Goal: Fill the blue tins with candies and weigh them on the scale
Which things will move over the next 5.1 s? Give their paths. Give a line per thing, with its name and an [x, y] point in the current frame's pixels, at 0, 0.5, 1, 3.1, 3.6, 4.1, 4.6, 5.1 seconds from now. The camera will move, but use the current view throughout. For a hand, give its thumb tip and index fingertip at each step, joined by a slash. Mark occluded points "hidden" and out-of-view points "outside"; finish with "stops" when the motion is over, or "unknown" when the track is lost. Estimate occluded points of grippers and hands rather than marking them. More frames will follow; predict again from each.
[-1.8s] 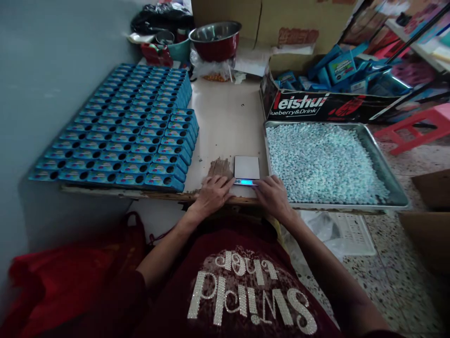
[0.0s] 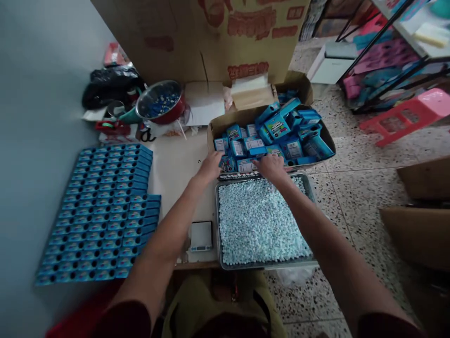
pair of blue candy tins: hidden [238, 163] [236, 151] [235, 209] [242, 207] [247, 206] [245, 207] [239, 204]
handful of pale blue candies: hidden hidden hidden hidden [267, 208] [279, 207] [267, 212] [262, 210]
left hand: [224, 175]/[226, 163] [226, 172]/[232, 165] [229, 151]/[224, 145] [229, 215]/[235, 204] [250, 223]/[245, 200] [254, 221]/[249, 199] [249, 221]/[247, 198] [243, 221]/[238, 197]
right hand: [248, 163]/[258, 163] [245, 166]/[252, 157] [254, 157]/[262, 151] [262, 190]/[264, 190] [279, 200]/[273, 203] [293, 195]/[279, 200] [274, 204]/[258, 209] [286, 213]/[295, 211]

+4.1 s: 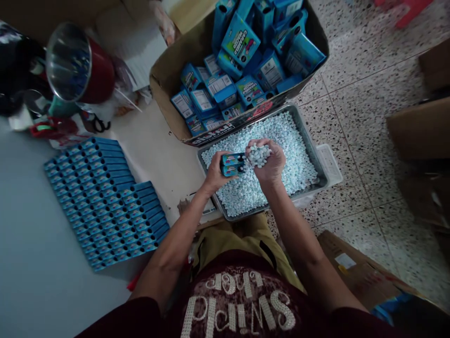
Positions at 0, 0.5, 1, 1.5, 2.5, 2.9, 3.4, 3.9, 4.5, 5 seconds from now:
pair of blue candy tins: [232, 164] [231, 165] [224, 165] [222, 166] [232, 162] [222, 164] [231, 164] [225, 162] [226, 165] [229, 168]
handful of pale blue candies: [259, 155] [245, 166] [243, 164] [241, 163] hidden hidden [247, 161] [255, 158] [260, 155] [245, 161]
left hand: [242, 176]/[232, 157] [240, 177]/[230, 155] [232, 180]/[221, 158] [227, 174]/[219, 158] [237, 175]/[229, 152] [228, 181]/[220, 155] [239, 172]/[231, 154] [235, 179]/[225, 154] [230, 180]/[221, 154] [233, 179]/[229, 158]
right hand: [272, 137]/[259, 147] [250, 154]/[236, 165] [277, 157]/[287, 151] [251, 151]/[244, 156] [278, 140]/[268, 144] [251, 149]/[255, 153] [256, 145]/[250, 157] [261, 164]/[255, 165] [251, 156]/[256, 153] [260, 146]/[247, 160]

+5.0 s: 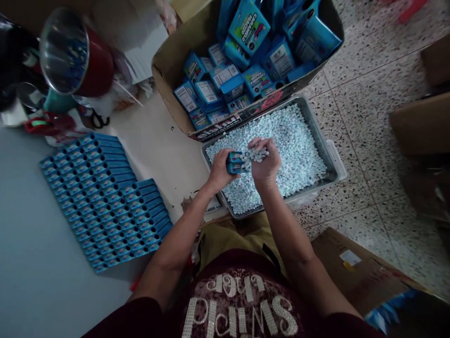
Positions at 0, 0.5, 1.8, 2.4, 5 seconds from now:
pair of blue candy tins: [236, 163] [244, 166] [243, 163] [243, 156] [147, 134]
handful of pale blue candies: [257, 154] [269, 167] [263, 149] hidden hidden
left hand: [239, 175]/[236, 153] [246, 186]/[242, 156] [245, 180]/[240, 154] [250, 170]/[240, 146] [204, 91]/[190, 90]
right hand: [273, 136]/[258, 153] [276, 156]/[274, 156] [272, 137]/[262, 154] [281, 145]/[276, 147] [242, 84]/[236, 76]

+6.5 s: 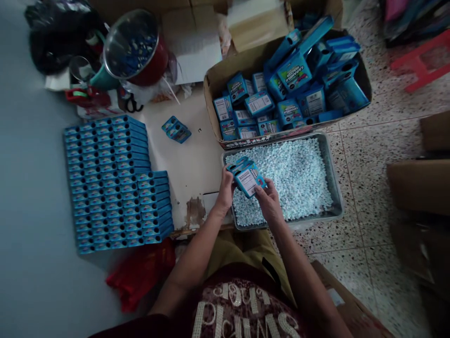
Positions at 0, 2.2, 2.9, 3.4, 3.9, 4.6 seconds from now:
blue candy tin: [241, 169] [248, 175] [257, 175] [248, 168] [250, 168] [253, 178]
handful of pale blue candies: hidden [273, 177] [287, 179] [282, 179] [278, 178] [277, 184]
left hand: [236, 170]/[236, 167] [250, 190]/[246, 174] [260, 189]/[259, 170] [243, 182]/[248, 166] [248, 182]/[249, 165] [252, 191]/[256, 172]
right hand: [257, 186]/[260, 181] [278, 163]/[271, 168] [304, 170]/[285, 177] [296, 175]/[295, 170] [281, 168]/[274, 170] [293, 176]/[270, 176]

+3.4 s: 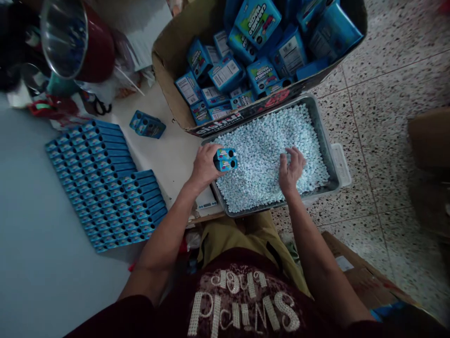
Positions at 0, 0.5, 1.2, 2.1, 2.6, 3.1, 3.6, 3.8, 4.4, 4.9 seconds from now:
blue candy tin: [226, 154] [227, 153] [231, 164] [222, 160] [230, 164] [223, 165] [219, 168] [226, 168] [240, 163] [225, 155]
blue candy tin: [227, 164] [229, 163] [231, 175] [222, 170] [230, 175] [222, 178] [220, 178] [226, 178] [237, 175] [224, 167]
handful of pale blue candies: [257, 160] [259, 160] [242, 169] [261, 147] [242, 163] [245, 161] [248, 160] [239, 168] [278, 167] [269, 165]
left hand: [224, 170]/[225, 151] [229, 168]/[225, 150] [233, 178]/[233, 157] [224, 173]/[220, 156] [230, 176]/[228, 159] [233, 188]/[224, 161] [221, 180]/[216, 164] [225, 181]/[224, 163] [244, 177]/[239, 156] [237, 176]/[225, 152]
right hand: [281, 153]/[282, 146] [260, 148]/[255, 151] [257, 157]/[236, 161] [251, 145]/[256, 142] [248, 156]/[237, 158] unknown

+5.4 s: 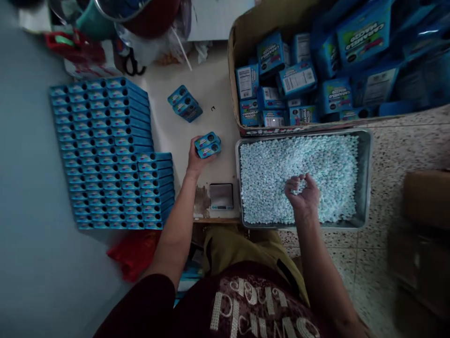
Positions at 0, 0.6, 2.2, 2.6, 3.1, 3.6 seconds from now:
blue candy tin: [205, 141] [208, 140] [208, 140] [208, 140] [235, 163] [272, 181]
blue candy tin: [209, 150] [214, 176] [231, 175] [198, 171] stops
handful of pale blue candies: [299, 187] [287, 180] [306, 186] [297, 177] [282, 165] hidden
left hand: [217, 155]/[202, 137] [221, 182]/[213, 171] [240, 177]/[232, 168] [210, 168]/[193, 148] [235, 169]/[240, 156] [265, 184]/[277, 177]
right hand: [307, 173]/[306, 179] [291, 163]/[290, 176] [308, 175]/[310, 178] [299, 161]/[298, 171] [302, 137]/[289, 162] [314, 166]/[299, 180]

